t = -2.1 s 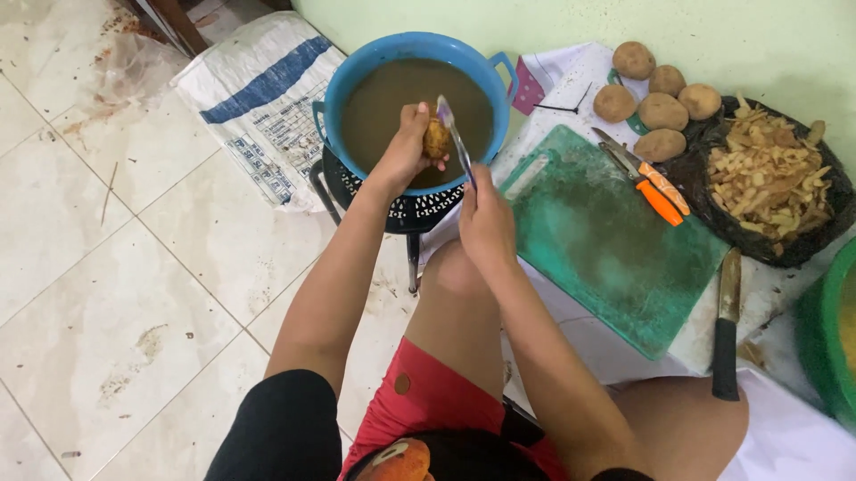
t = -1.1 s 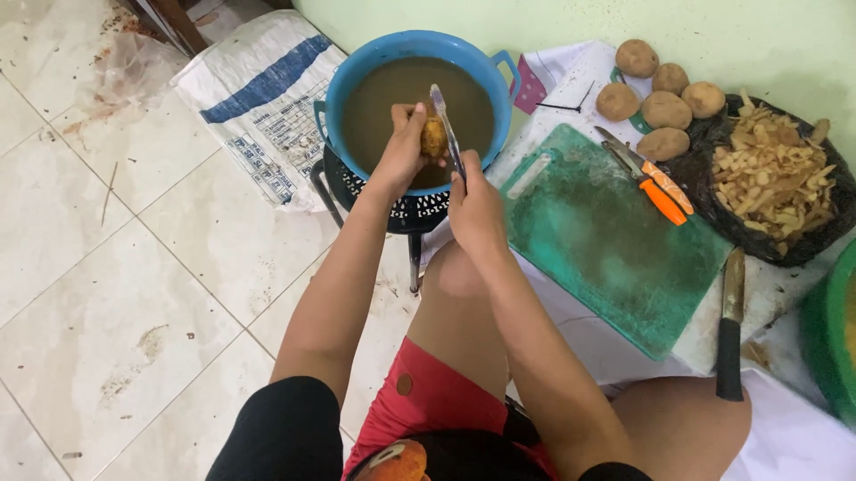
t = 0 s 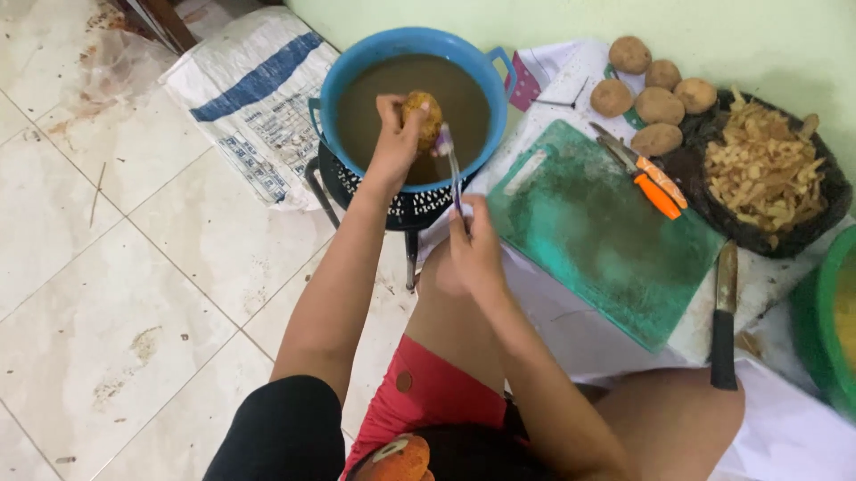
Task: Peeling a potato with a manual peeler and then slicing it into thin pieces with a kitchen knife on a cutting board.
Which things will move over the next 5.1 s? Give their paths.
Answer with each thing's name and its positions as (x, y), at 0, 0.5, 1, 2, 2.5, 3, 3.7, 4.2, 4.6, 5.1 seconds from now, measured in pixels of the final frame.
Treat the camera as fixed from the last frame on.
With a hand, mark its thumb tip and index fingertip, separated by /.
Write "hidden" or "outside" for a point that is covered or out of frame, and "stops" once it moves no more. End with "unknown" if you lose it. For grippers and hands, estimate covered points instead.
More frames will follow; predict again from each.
wet yellow-brown potato: (423, 119) (438, 129) (443, 122) (440, 121) (434, 124) (444, 134) (437, 126) (439, 128) (437, 141) (432, 118)
purple and white toothbrush: (455, 172) (470, 147) (474, 155) (471, 145) (467, 165) (471, 156) (460, 164) (471, 154) (470, 149) (488, 117)
left hand: (422, 102)/(409, 100) (430, 107)/(439, 113) (447, 123)/(445, 98) (451, 139)/(442, 91) (450, 147)/(436, 99) (453, 160)/(450, 110) (448, 151)/(439, 102) (454, 150)/(445, 102) (437, 165)/(433, 122) (445, 118)/(429, 105)
right hand: (454, 216)/(456, 205) (469, 189)/(475, 163) (471, 194)/(478, 168) (474, 184)/(477, 156) (468, 201)/(473, 171) (468, 193)/(473, 163) (464, 199)/(466, 167) (474, 193)/(481, 162) (479, 156)/(472, 146) (504, 144)/(498, 126)

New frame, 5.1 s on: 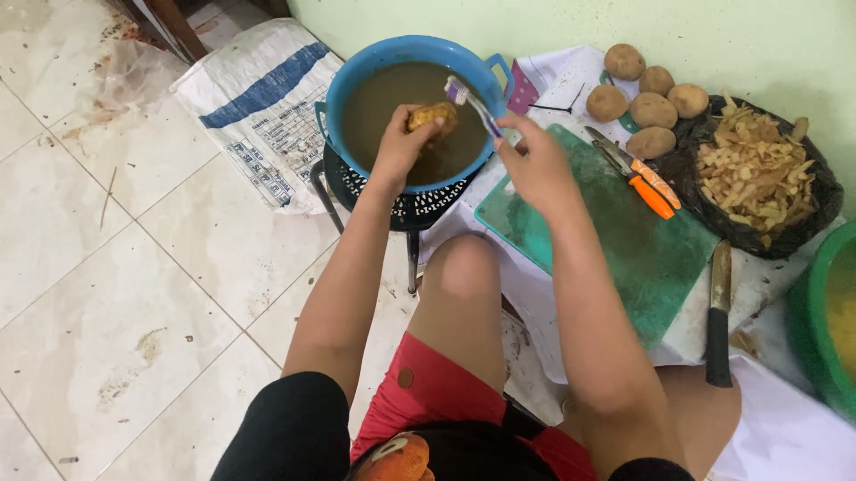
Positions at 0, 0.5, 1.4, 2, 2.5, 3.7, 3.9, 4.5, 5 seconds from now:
wet yellow-brown potato: (432, 120) (428, 124) (429, 121) (434, 124) (423, 121) (421, 131) (411, 123) (410, 126) (421, 127)
purple and white toothbrush: (486, 118) (455, 132) (462, 143) (469, 144) (487, 137) (443, 144) (440, 163) (442, 171) (447, 148)
left hand: (445, 120)/(430, 108) (446, 113)/(434, 102) (450, 128)/(428, 98) (457, 132)/(439, 104) (419, 98)/(415, 97) (411, 96)/(417, 113) (397, 96)/(400, 107) (394, 94)/(400, 108) (411, 95)/(425, 107)
right hand: (500, 143)/(495, 126) (463, 163)/(461, 146) (467, 178)/(462, 169) (475, 175)/(469, 167) (492, 168)/(488, 158) (447, 181)/(451, 154) (448, 200)/(449, 173) (450, 207)/(453, 180) (452, 186)/(459, 156)

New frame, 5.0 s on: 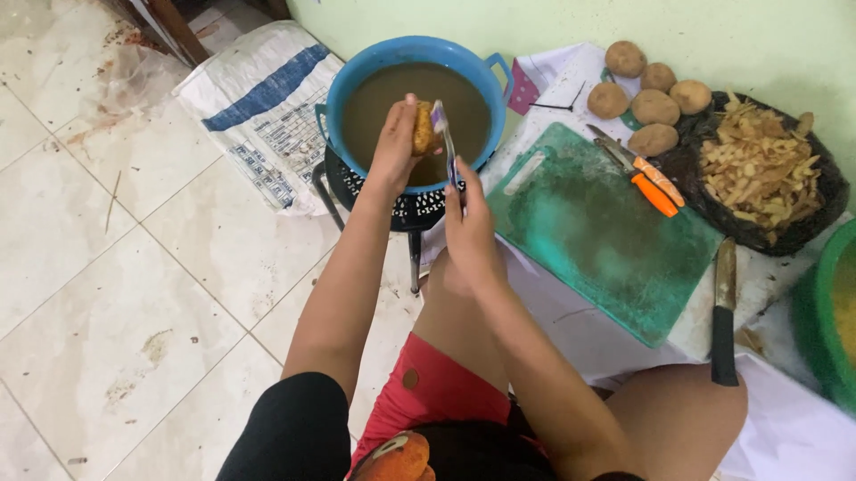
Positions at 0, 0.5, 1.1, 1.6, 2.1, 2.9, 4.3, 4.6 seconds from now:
wet yellow-brown potato: (421, 127) (411, 125) (418, 122) (428, 121) (438, 134) (443, 137) (419, 122) (419, 126)
purple and white toothbrush: (448, 148) (443, 159) (449, 151) (481, 145) (466, 139) (470, 144) (452, 146) (449, 136)
left hand: (411, 95)/(425, 107) (395, 94)/(407, 106) (406, 91)/(415, 96) (439, 121)/(430, 98) (463, 140)/(442, 114) (467, 146)/(450, 118) (402, 103)/(406, 105) (438, 113)/(411, 109)
right hand: (453, 186)/(460, 156) (449, 193)/(454, 164) (452, 186)/(452, 169) (484, 180)/(481, 161) (476, 172)/(475, 147) (478, 182)/(478, 158) (461, 184)/(462, 160) (455, 171)/(457, 148)

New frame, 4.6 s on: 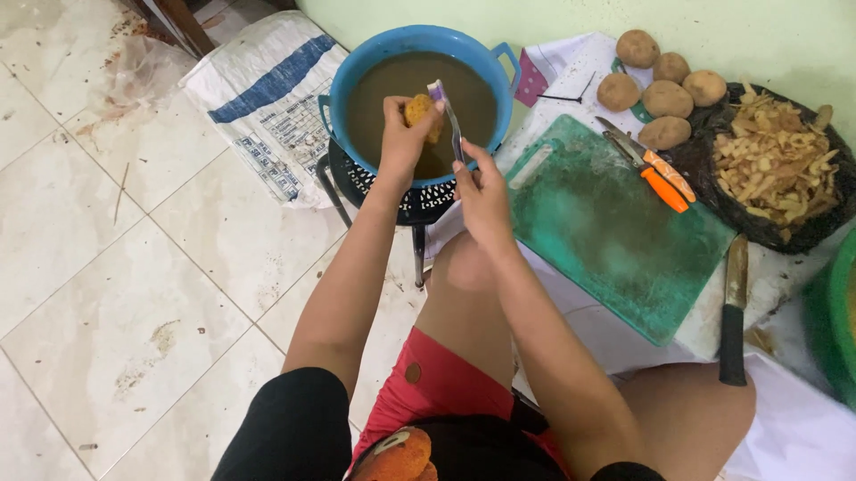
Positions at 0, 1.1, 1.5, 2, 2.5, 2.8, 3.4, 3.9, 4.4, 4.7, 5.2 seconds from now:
purple and white toothbrush: (453, 128) (452, 132) (449, 151) (443, 185) (492, 149) (457, 140) (464, 158) (459, 133) (449, 124) (467, 150) (458, 143)
left hand: (442, 104)/(415, 101) (412, 92)/(419, 94) (388, 87)/(395, 93) (443, 109)/(416, 86) (388, 92)/(399, 81) (412, 92)/(423, 93) (458, 111)/(435, 88) (424, 96)/(425, 89) (424, 97)/(420, 97) (414, 96)/(405, 92) (432, 97)/(421, 86)
right hand: (459, 164)/(462, 141) (455, 161)/(456, 148) (449, 182)/(450, 168) (451, 191)/(449, 188) (494, 178)/(494, 163) (456, 179)/(459, 158) (464, 186)/(466, 171) (463, 174)/(469, 138) (452, 171)/(456, 129) (471, 194)/(476, 163) (464, 180)/(467, 158)

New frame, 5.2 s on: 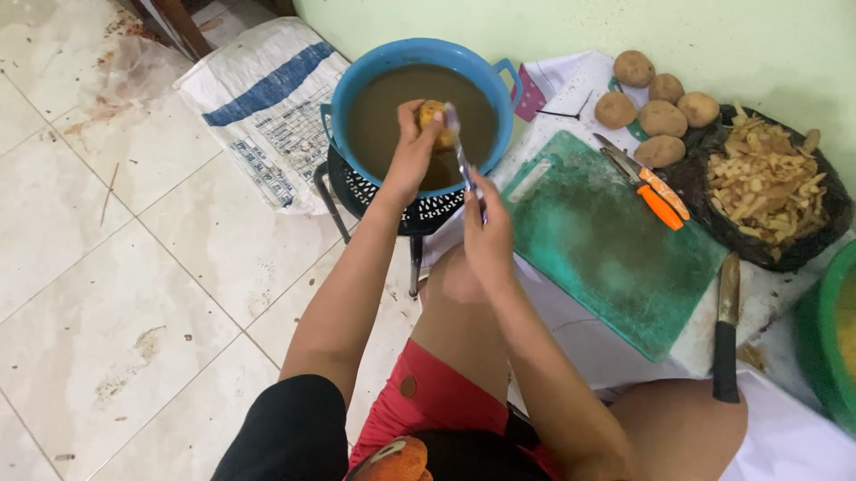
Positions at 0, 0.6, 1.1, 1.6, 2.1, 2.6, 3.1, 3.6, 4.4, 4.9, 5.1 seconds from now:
wet yellow-brown potato: (436, 124) (443, 130) (440, 126) (432, 121) (433, 126) (429, 132) (416, 129) (429, 134) stops
purple and white toothbrush: (463, 156) (460, 138) (465, 136) (460, 138) (461, 157) (450, 164) (443, 174) (453, 177) (451, 164) (450, 165) (451, 153)
left hand: (438, 111)/(426, 98) (447, 117)/(433, 97) (439, 119)/(432, 103) (428, 114)/(419, 95) (421, 116)/(425, 100) (425, 106)/(426, 105) (426, 104)/(420, 109) (424, 105)/(427, 116) (428, 106)/(427, 114) (416, 99)/(428, 115) (418, 99)/(431, 111)
right hand: (468, 193)/(471, 171) (467, 178)/(468, 154) (472, 173)/(471, 153) (470, 174)/(470, 150) (470, 197)/(470, 173) (457, 206)/(458, 183) (453, 213)/(451, 190) (462, 214)/(462, 190) (456, 202)/(458, 179) (457, 201)/(457, 179) (456, 189)/(459, 165)

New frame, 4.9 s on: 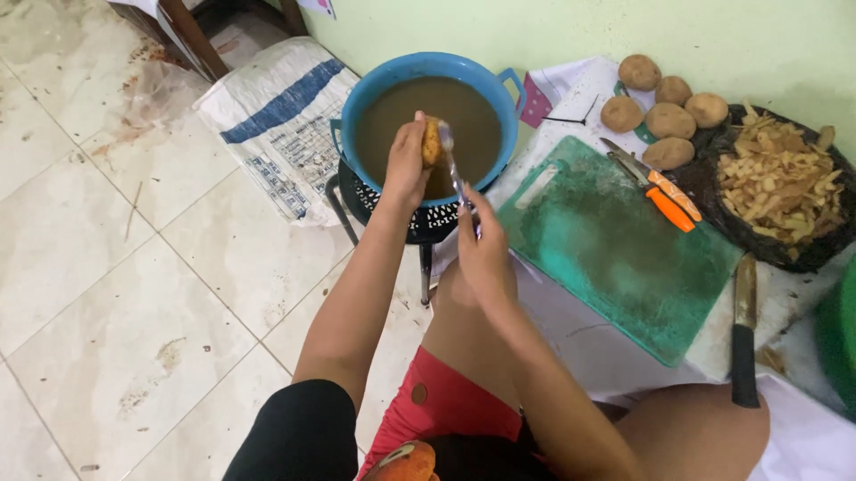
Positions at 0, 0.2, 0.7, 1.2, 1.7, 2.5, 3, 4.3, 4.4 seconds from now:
purple and white toothbrush: (455, 174) (456, 162) (455, 158) (456, 154) (454, 160) (454, 159) (449, 152) (443, 161) (442, 177)
left hand: (420, 111)/(432, 126) (422, 111)/(436, 122) (426, 113)/(433, 121) (434, 116)/(425, 125) (428, 118)/(418, 122) (434, 115)/(423, 119) (422, 114)/(416, 125) (397, 121)/(411, 113) (394, 120)/(406, 113)
right hand: (462, 208)/(462, 187) (462, 197)/(463, 173) (461, 189)/(461, 169) (464, 188)/(465, 166) (461, 194)/(461, 176) (462, 195)/(462, 174) (457, 186)/(455, 165) (453, 193)/(452, 172) (451, 206)/(452, 186)

